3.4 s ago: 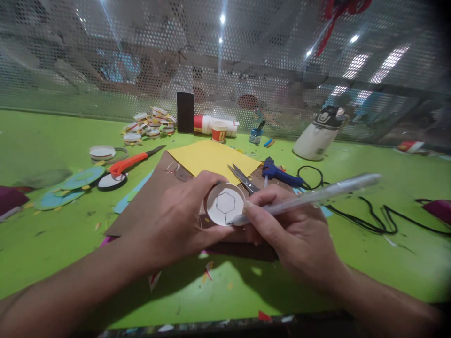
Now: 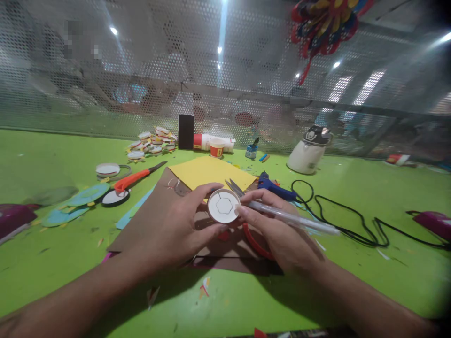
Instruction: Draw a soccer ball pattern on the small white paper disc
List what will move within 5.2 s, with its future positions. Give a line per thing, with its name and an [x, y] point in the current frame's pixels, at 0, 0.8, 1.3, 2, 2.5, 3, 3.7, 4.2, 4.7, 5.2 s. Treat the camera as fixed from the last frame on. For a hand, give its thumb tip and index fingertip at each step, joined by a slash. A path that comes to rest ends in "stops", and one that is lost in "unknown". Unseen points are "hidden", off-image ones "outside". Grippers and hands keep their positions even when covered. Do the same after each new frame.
white paper disc with hexagon pattern: [223, 207] [220, 211] [222, 218] stops
translucent white pen: [288, 216] [331, 227] [295, 214] stops
left hand: [228, 222]/[224, 192] [217, 230]/[225, 199] [222, 237]/[231, 210] [228, 239]/[231, 211] [224, 237]/[230, 206] [225, 238]/[230, 208] [227, 239]/[229, 208] [223, 236]/[228, 206] [225, 238]/[230, 209] [226, 237]/[229, 209]
right hand: [237, 209]/[241, 205] [262, 209]/[245, 206] [237, 214]/[239, 224] [238, 219]/[240, 227] [238, 217]/[240, 227] [236, 220]/[238, 229] stops

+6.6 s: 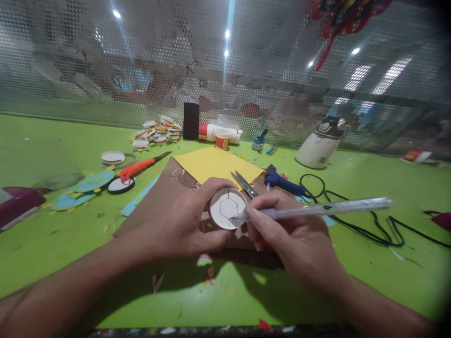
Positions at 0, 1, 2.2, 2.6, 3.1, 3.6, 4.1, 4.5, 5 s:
translucent white pen: [311, 210] [306, 209] [304, 210] [304, 208] [300, 210] [302, 207] [300, 211] [300, 211] [303, 208]
right hand: [248, 212]/[249, 221] [244, 214]/[246, 221] [242, 218]/[245, 228] [243, 216]/[248, 227] [242, 221]/[245, 230] [243, 214]/[246, 222] [240, 219]/[244, 228] [241, 218]/[245, 227] [241, 213]/[244, 222]

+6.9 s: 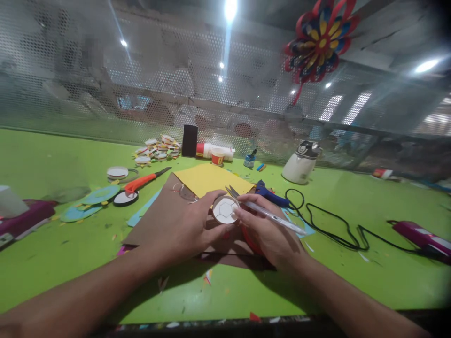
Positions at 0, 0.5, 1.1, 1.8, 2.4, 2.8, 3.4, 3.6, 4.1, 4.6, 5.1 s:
white paper disc with hexagon pattern: [226, 209] [223, 210] [225, 217] stops
translucent white pen: [272, 216] [281, 220] [290, 218] [275, 208] stops
left hand: [230, 224]/[229, 199] [227, 225]/[227, 202] [225, 232]/[228, 211] [229, 230]/[225, 209] [228, 232]/[223, 211] [231, 231]/[223, 211] [229, 231]/[222, 212] [231, 234]/[222, 212] [230, 233]/[225, 212] [230, 231]/[225, 210] [232, 231]/[224, 211]
right hand: [236, 209]/[238, 202] [250, 199]/[245, 193] [241, 212]/[240, 219] [237, 215]/[235, 224] [238, 214]/[236, 225] [237, 213]/[237, 225] [237, 213]/[236, 225] [237, 215]/[237, 228] [236, 216]/[237, 230] [239, 213]/[237, 224] [237, 213]/[236, 225]

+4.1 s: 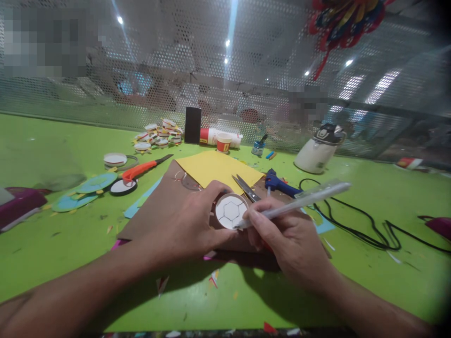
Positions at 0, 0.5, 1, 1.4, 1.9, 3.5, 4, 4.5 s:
white paper disc with hexagon pattern: [231, 211] [230, 210] [230, 209] [230, 210] [231, 211] [241, 215] [239, 203] [240, 215]
translucent white pen: [293, 206] [298, 205] [298, 206] [294, 206] [291, 206] [294, 215] [295, 222] [306, 219]
left hand: [238, 229]/[233, 204] [240, 226]/[233, 202] [241, 226]/[232, 203] [245, 228]/[231, 204] [234, 230]/[229, 206] [241, 234]/[243, 203] [235, 219]/[239, 191] [245, 238]/[250, 203]
right hand: [248, 211]/[248, 227] [251, 207]/[248, 220] [250, 207]/[247, 221] [249, 210]/[248, 224] [249, 214]/[249, 232] [248, 202]/[245, 197] [243, 206]/[250, 198] [254, 201]/[252, 201]

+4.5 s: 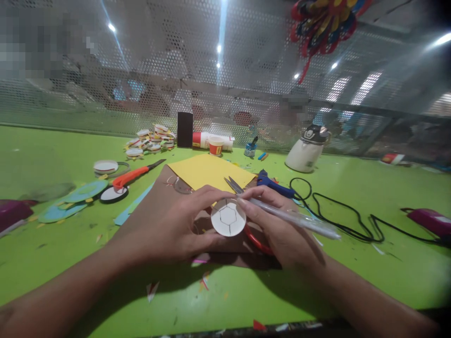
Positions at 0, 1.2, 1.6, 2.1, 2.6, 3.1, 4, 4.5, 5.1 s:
white paper disc with hexagon pattern: [228, 217] [223, 207] [221, 205] [220, 204] [223, 209] stops
translucent white pen: [289, 217] [287, 217] [282, 217] [329, 217] [299, 208] [294, 204] [291, 207] stops
left hand: [233, 238]/[238, 204] [230, 224]/[225, 197] [231, 220]/[225, 193] [221, 223]/[221, 194] [224, 230]/[231, 200] stops
right hand: [241, 202]/[241, 202] [235, 205]/[239, 202] [227, 209]/[239, 204] [264, 193]/[254, 185] [238, 212]/[238, 215] [237, 214]/[237, 218] stops

